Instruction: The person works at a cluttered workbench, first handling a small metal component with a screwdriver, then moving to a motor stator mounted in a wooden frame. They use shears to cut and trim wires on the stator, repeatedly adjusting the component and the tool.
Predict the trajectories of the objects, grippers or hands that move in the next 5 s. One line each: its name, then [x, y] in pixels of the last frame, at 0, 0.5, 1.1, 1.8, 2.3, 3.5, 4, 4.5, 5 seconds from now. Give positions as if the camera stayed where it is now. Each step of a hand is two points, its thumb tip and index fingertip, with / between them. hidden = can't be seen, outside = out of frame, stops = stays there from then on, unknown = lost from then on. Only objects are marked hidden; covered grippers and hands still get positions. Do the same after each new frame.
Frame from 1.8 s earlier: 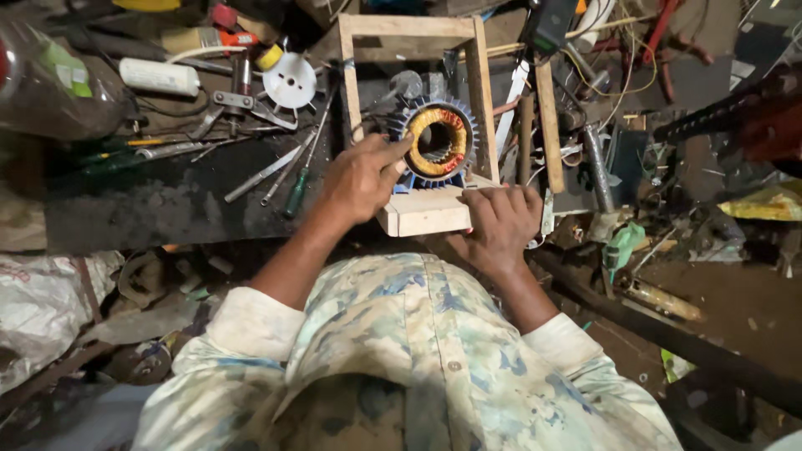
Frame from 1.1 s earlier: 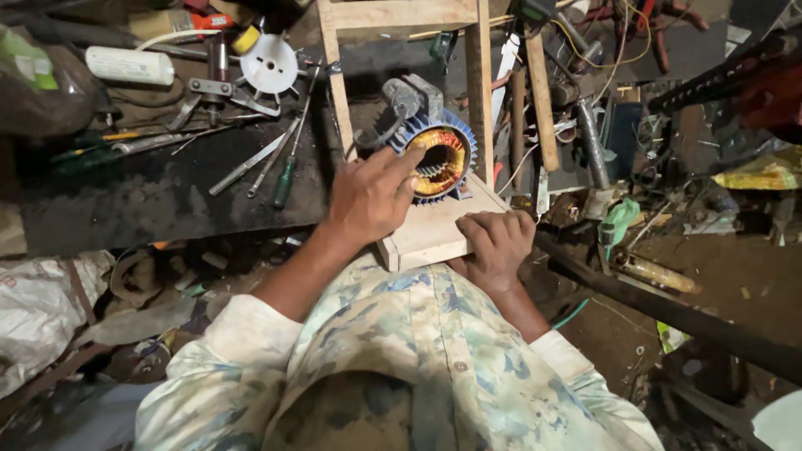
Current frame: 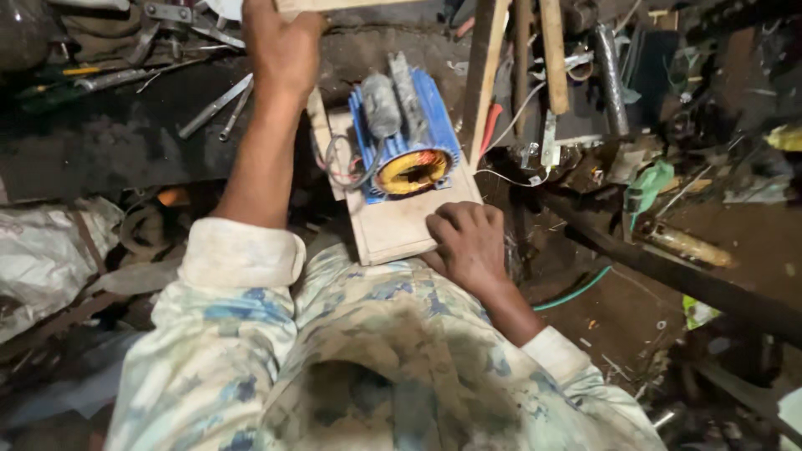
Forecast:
motor stator in wooden frame: [403, 135] [395, 152] [389, 41] [397, 62] [401, 67] [405, 59] [408, 112] [403, 39] outside
left hand: [312, 14]/outside [355, 64]/[352, 30] [320, 138]/[294, 135] [339, 164]/[305, 165] [341, 170]/[309, 164] [384, 15]/outside outside outside outside
right hand: [427, 254]/[436, 220] [487, 105]/[503, 85] [475, 133]/[498, 112] [472, 161]/[500, 151] [469, 161]/[515, 131] [445, 100]/[457, 61] [423, 94]/[438, 88] [377, 191]/[398, 126] [427, 98]/[426, 60]

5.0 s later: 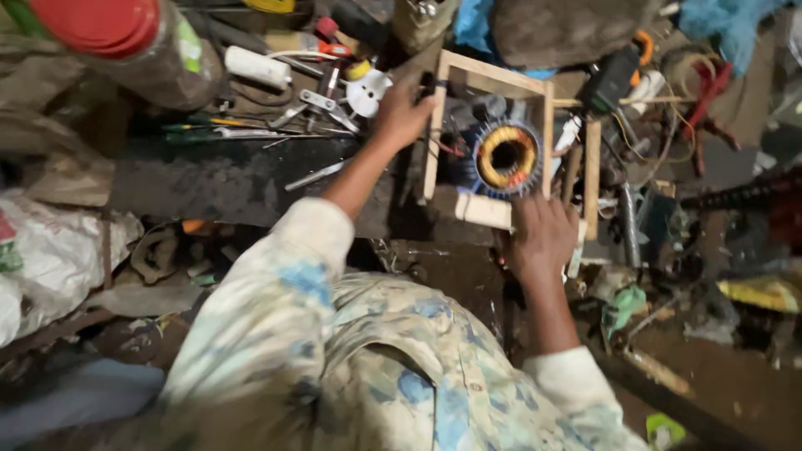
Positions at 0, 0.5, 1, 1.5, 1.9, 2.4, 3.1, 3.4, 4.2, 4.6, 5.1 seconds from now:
motor stator in wooden frame: [499, 150] [500, 125] [495, 176] [485, 184] [474, 179] [469, 181] [475, 172] [475, 172] [489, 186] [455, 187] [460, 182]
red-handled pliers: [531, 248] [531, 248] [531, 248] [549, 244] [525, 244] [540, 245] [587, 159] [561, 205] [585, 181] stops
long green-handled screwdriver: [373, 176] [373, 176] [373, 176] [373, 176] [373, 176] [373, 176] [373, 176] [355, 164] [337, 140] [317, 140] [313, 173]
flat steel wrench: [316, 177] [316, 177] [316, 177] [316, 177] [316, 177] [316, 177] [316, 177] [316, 177] [246, 128] [245, 130] [260, 132]
slim steel socket wrench: [349, 182] [349, 182] [349, 182] [349, 182] [349, 182] [349, 182] hidden hidden [280, 130] [286, 132] [274, 131]
left hand: [444, 88]/[426, 72] [471, 173]/[451, 125] [486, 138]/[478, 136] [465, 165]/[429, 110] [454, 185]/[428, 124] [446, 184]/[422, 123] [368, 215]/[354, 206] [337, 202]/[316, 183] [307, 133]/[304, 118] [281, 133]/[274, 110] [440, 196]/[427, 160]
right hand: [503, 224]/[513, 201] [493, 170]/[515, 145] [454, 210]/[489, 191] [508, 261]/[518, 253] [504, 255]/[519, 252] [536, 243]/[529, 248] [571, 171]/[590, 169] [559, 176]/[565, 168] [531, 199]/[544, 191] [483, 200]/[507, 186] [472, 194]/[495, 168]

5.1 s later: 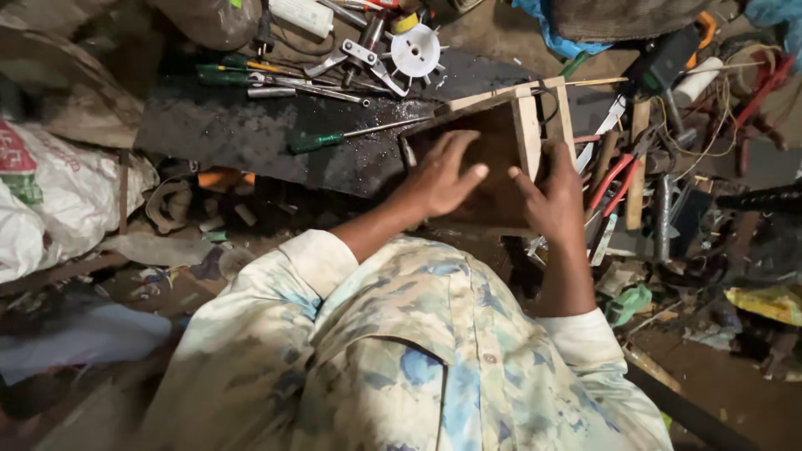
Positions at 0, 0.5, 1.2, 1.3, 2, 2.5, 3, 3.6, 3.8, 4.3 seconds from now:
motor stator in wooden frame: [501, 157] [501, 155] [492, 157] [491, 154] [471, 159] [471, 159] [471, 159] [494, 147] [475, 148] [477, 164]
long green-handled screwdriver: [348, 134] [367, 110] [334, 127] stops
flat steel wrench: [298, 85] [284, 92] stops
white plastic motor fan: [416, 51] [416, 51] [418, 46] [413, 43] [326, 197] hidden hidden hidden hidden hidden
left hand: [477, 170]/[467, 131] [348, 109]/[345, 98] [419, 76]/[388, 13] [421, 66]/outside [323, 199]/[287, 199] outside [335, 350]/[310, 357] [501, 151]/[466, 114] [464, 166]/[436, 127] [460, 183]/[448, 134]
right hand: [512, 170]/[540, 144] [504, 173]/[530, 143] [513, 170]/[537, 145] [514, 167]/[537, 143] [508, 102]/[568, 42] [404, 106]/[417, 55] [560, 110]/[588, 67] [553, 156]/[577, 137] [542, 155]/[559, 121] [512, 175]/[520, 133]

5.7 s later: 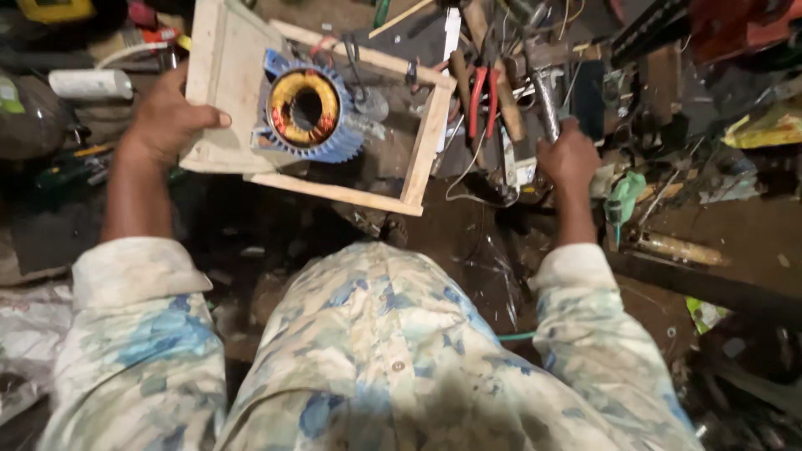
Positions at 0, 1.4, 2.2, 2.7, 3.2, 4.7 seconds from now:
motor stator in wooden frame: [313, 110] [329, 122] [363, 133] [326, 121] [337, 128] [290, 110]
shiny metal pipe: [548, 110] [390, 213] [377, 196] [368, 187] [361, 207] [361, 205]
left hand: [226, 116]/[232, 69] [260, 127]/[257, 75] [319, 141]/[306, 88] [261, 128]/[239, 60] [292, 134]/[263, 67] [193, 97]/[149, 63]
right hand: [537, 138]/[560, 125] [374, 214]/[378, 220] [360, 229]/[375, 226] [346, 230]/[367, 226] [360, 227]/[363, 222] [393, 230]/[399, 202]

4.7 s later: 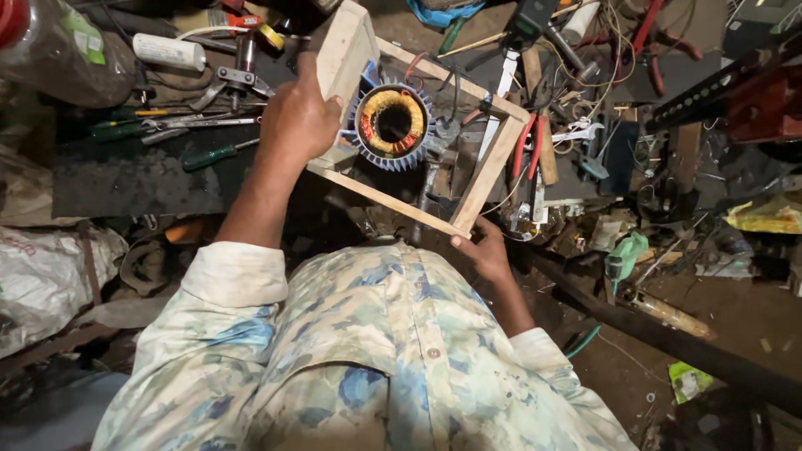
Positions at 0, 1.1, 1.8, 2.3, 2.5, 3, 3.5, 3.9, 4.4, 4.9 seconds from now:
motor stator in wooden frame: [396, 123] [424, 142] [431, 145] stops
left hand: [336, 100]/[313, 68] [392, 127]/[378, 95] [397, 142]/[389, 104] [401, 142]/[393, 105] [396, 147]/[388, 109] [395, 146]/[383, 109] [388, 145]/[376, 105] stops
right hand: [450, 237]/[457, 215] [439, 223]/[445, 215] [459, 224]/[469, 213] [436, 211]/[449, 157] [439, 214]/[454, 173] [504, 174]/[538, 144] [514, 151]/[546, 114] [533, 121]/[547, 103] [621, 49]/[628, 45] [583, 83]/[617, 64]

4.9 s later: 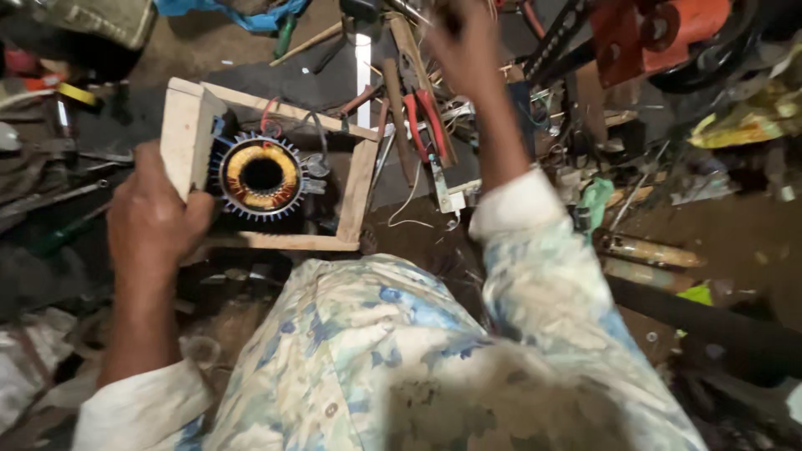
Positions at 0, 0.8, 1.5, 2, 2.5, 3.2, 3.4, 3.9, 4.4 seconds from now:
large metal shears: hidden hidden [581, 140] [570, 132] [437, 218] [356, 249] [353, 248] [339, 253] [339, 256]
left hand: [199, 187]/[164, 154] [210, 173]/[167, 133] [197, 185]/[160, 154] [204, 176]/[173, 136] [218, 187]/[186, 136] stops
right hand: [421, 52]/[450, 19] [422, 141]/[429, 135] [556, 149]/[579, 148] [540, 144]/[558, 139] [426, 261]/[429, 259] [361, 299]/[370, 301] [360, 298]/[368, 302] [366, 292]/[359, 306] [377, 290]/[357, 307]

